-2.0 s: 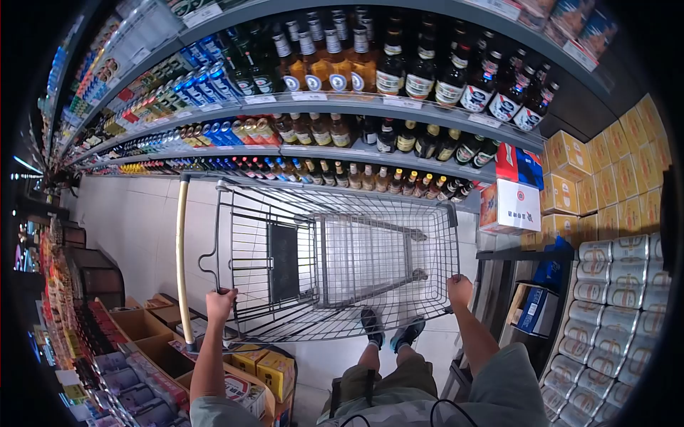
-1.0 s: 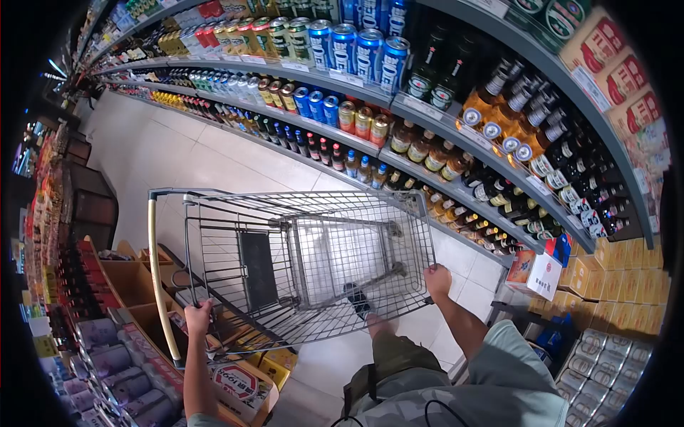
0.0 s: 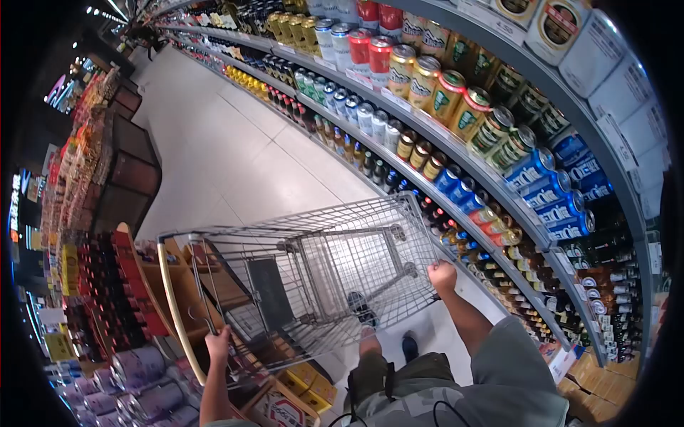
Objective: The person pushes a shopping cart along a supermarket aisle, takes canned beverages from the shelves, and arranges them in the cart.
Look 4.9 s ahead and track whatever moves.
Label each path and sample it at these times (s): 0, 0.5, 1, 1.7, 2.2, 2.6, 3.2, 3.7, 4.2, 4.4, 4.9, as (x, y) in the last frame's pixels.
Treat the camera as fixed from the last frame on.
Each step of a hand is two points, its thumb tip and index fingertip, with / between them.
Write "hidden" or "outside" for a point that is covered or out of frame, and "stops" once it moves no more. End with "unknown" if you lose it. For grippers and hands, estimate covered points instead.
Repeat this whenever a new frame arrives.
wire shopping cart: (310, 278) (258, 229) (227, 185) (212, 150) (204, 142) (204, 140) (207, 145) (189, 135) stops
left hand: (227, 326)/(224, 336) (192, 285)/(189, 294) (176, 258)/(176, 265) (164, 229)/(164, 236) (162, 219)/(161, 224) (162, 215)/(162, 221) (156, 201)/(144, 200) (318, 178)/(342, 129) (358, 203)/(382, 195) (346, 191)/(368, 180) (329, 175)/(340, 164)
right hand: (432, 263)/(437, 267) (378, 211)/(384, 214) (335, 161)/(342, 164) (293, 123)/(299, 123) (283, 112)/(288, 112) (285, 112)/(292, 112) (265, 142)/(267, 141) (364, 117)/(347, 103) (407, 184)/(405, 167) (387, 164)/(383, 152) (360, 142)/(355, 136)

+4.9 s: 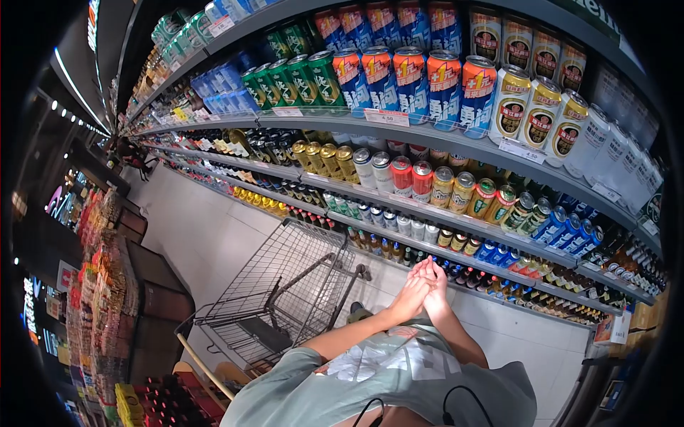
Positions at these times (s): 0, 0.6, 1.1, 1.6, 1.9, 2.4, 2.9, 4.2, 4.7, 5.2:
wire shopping cart: (280, 297) (280, 297) (280, 297) (280, 297) (280, 297) (280, 297) (280, 297) (280, 297) (280, 297) (266, 300)
left hand: (423, 296)/(433, 287) (434, 274)/(448, 281) (418, 274)/(434, 284) (417, 278)/(424, 287) (420, 281)/(427, 289) (418, 285)/(426, 290) (415, 286)/(426, 293) (353, 351)/(374, 346) (313, 333)/(321, 326) (223, 346)/(210, 346)
right hand: (436, 262)/(430, 258) (445, 254)/(439, 258) (391, 286)/(400, 290) (391, 292)/(394, 292) (399, 300)/(394, 294) (394, 293)/(401, 290) (385, 285)/(388, 287) (419, 342)/(399, 341) (399, 320)/(390, 316) (365, 290)/(369, 296)

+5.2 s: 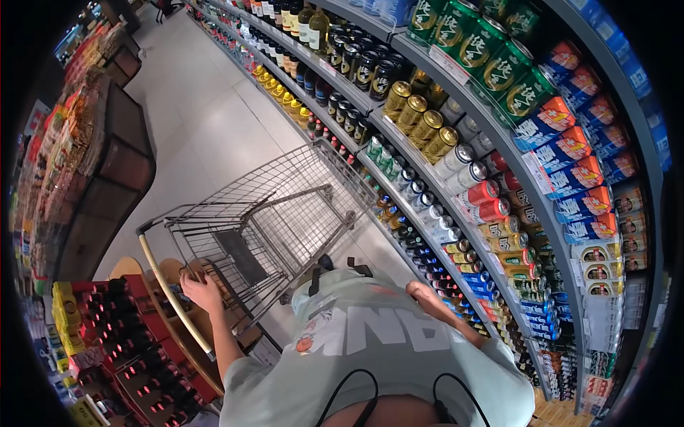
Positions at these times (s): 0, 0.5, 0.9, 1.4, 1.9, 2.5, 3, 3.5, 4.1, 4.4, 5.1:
wire shopping cart: (267, 230) (260, 234) (260, 230) (261, 221) (259, 215) (257, 215) (253, 216) (253, 221) (234, 230) (220, 237) (213, 239)
pair of gold cans: (404, 108) (404, 108) (404, 108) (404, 108) (401, 107) (401, 108) (401, 105) (369, 93) (259, 195) (248, 212) (243, 211)
left hand: (203, 277)/(187, 273) (208, 280)/(211, 281) (204, 278)/(208, 278) (202, 268)/(207, 270) (200, 262)/(202, 267) (200, 265)/(202, 268) (200, 264)/(202, 267) (200, 264)/(203, 264) (197, 265)/(200, 264) (199, 268)/(201, 267) (200, 271)/(199, 268)
right hand: (410, 291)/(409, 297) (357, 270)/(343, 270) (380, 174)/(373, 175) (402, 85)/(404, 74) (391, 100)/(399, 77) (394, 98)/(400, 79) (395, 94)/(402, 75) (365, 88)/(360, 62) (261, 199)/(243, 185) (250, 216)/(235, 208) (244, 217)/(230, 211)

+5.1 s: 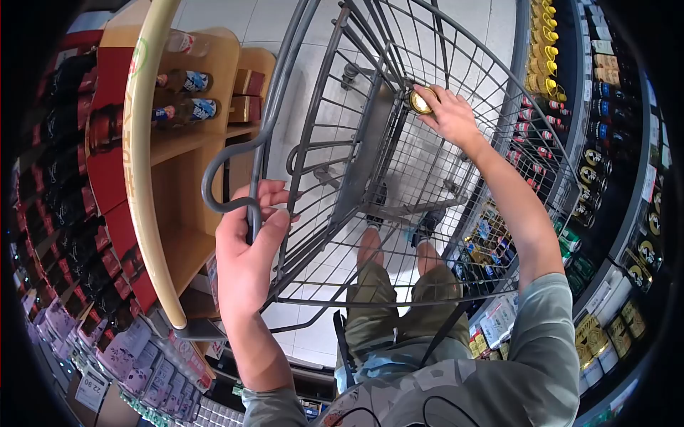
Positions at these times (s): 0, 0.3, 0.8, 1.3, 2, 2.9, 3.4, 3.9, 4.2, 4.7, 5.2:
wire shopping cart: (390, 171) (392, 167) (390, 172) (390, 173) (397, 176) (447, 180) (412, 160) stops
pair of gold cans: (425, 102) (425, 102) (422, 101) (425, 103) (436, 111) stops
left hand: (282, 214)/(282, 188) (278, 214)/(277, 189) (276, 212)/(274, 188) (274, 211)/(273, 185) (277, 205)/(276, 182) (292, 249)/(250, 214) outside (580, 381)/(594, 377) (588, 368)/(597, 372) (593, 349)/(597, 356) (594, 371)/(605, 376)
right hand: (423, 118)/(418, 86) (426, 118)/(420, 83) (420, 116)/(419, 80) (424, 117)/(426, 83) (446, 133)/(457, 97) (478, 353)/(486, 346) (422, 374)/(426, 366) (416, 377)/(414, 371) (487, 402)/(492, 398) (581, 372)/(598, 365) (582, 379)/(596, 372)

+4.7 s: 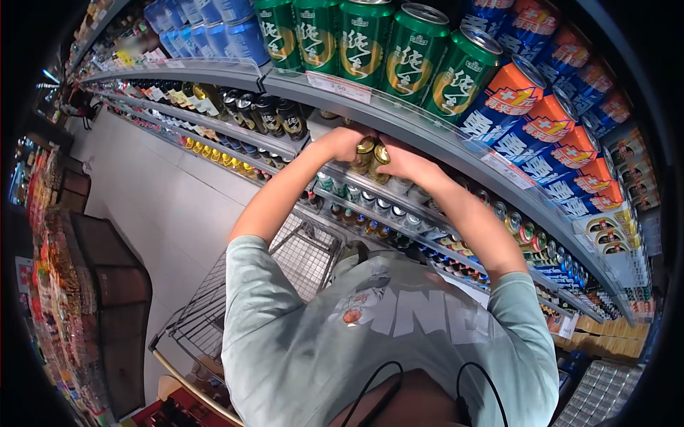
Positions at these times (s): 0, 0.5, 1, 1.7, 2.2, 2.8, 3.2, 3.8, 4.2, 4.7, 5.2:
gold beer can: (362, 155) (345, 160) (278, 311) (260, 315) (253, 306) (248, 303) stops
gold beer can: (381, 161) (372, 158) (315, 273) (263, 299) (259, 296) stops
left hand: (356, 161)/(376, 136) (342, 177)/(349, 145) (285, 326)/(267, 312) (259, 317)/(246, 313) (251, 307)/(239, 306) (248, 303)/(237, 304) (249, 301)/(235, 305) (259, 313)/(246, 316) (282, 330)/(284, 331) (308, 306)/(309, 304) (401, 299)/(397, 288)
right hand: (377, 172)/(376, 135) (381, 170)/(373, 144) (326, 288)/(302, 266) (262, 303)/(251, 293) (254, 300)/(248, 289) (251, 301)/(248, 287) (251, 301)/(247, 284) (261, 302)/(255, 283) (283, 319)/(285, 322) (384, 303)/(381, 307) (433, 286)/(428, 288)

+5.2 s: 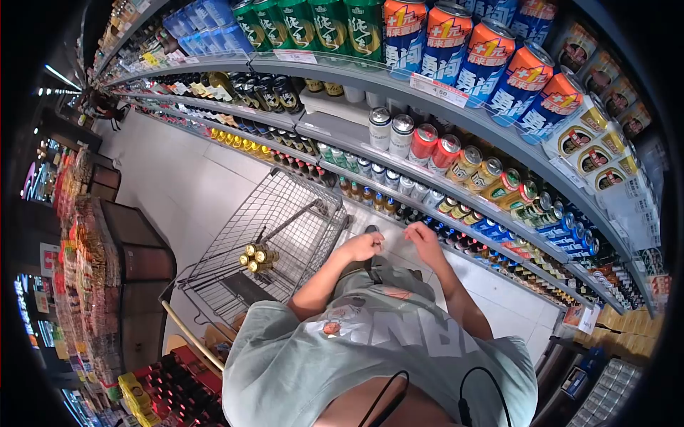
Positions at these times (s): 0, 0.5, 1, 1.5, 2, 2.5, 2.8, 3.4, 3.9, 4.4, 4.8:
silver-white beer can: (379, 128) (379, 128) (386, 128) (382, 128) (381, 129) (382, 127) (377, 126) (305, 194) (270, 273) (274, 280) (275, 277)
silver-white beer can: (401, 136) (400, 136) (403, 136) (403, 136) (401, 135) (402, 135) (399, 134) (347, 169) (285, 240) (284, 261) (285, 265)
left hand: (383, 248)/(381, 240) (369, 136)/(361, 113) (374, 135)/(380, 106) (379, 127)/(385, 110) (382, 127)/(388, 110) (382, 131)/(386, 110) (379, 134)/(377, 114) (315, 205)/(292, 184) (275, 275)/(255, 269) (273, 278)/(259, 276) (270, 272)/(260, 277)
right hand: (408, 230)/(405, 233) (400, 140)/(406, 112) (392, 140)/(400, 109) (393, 127)/(405, 115) (395, 118)/(403, 115) (393, 137)/(398, 114) (392, 144)/(399, 118) (342, 191)/(332, 156) (278, 253)/(268, 234) (274, 268)/(269, 252) (273, 272)/(269, 257)

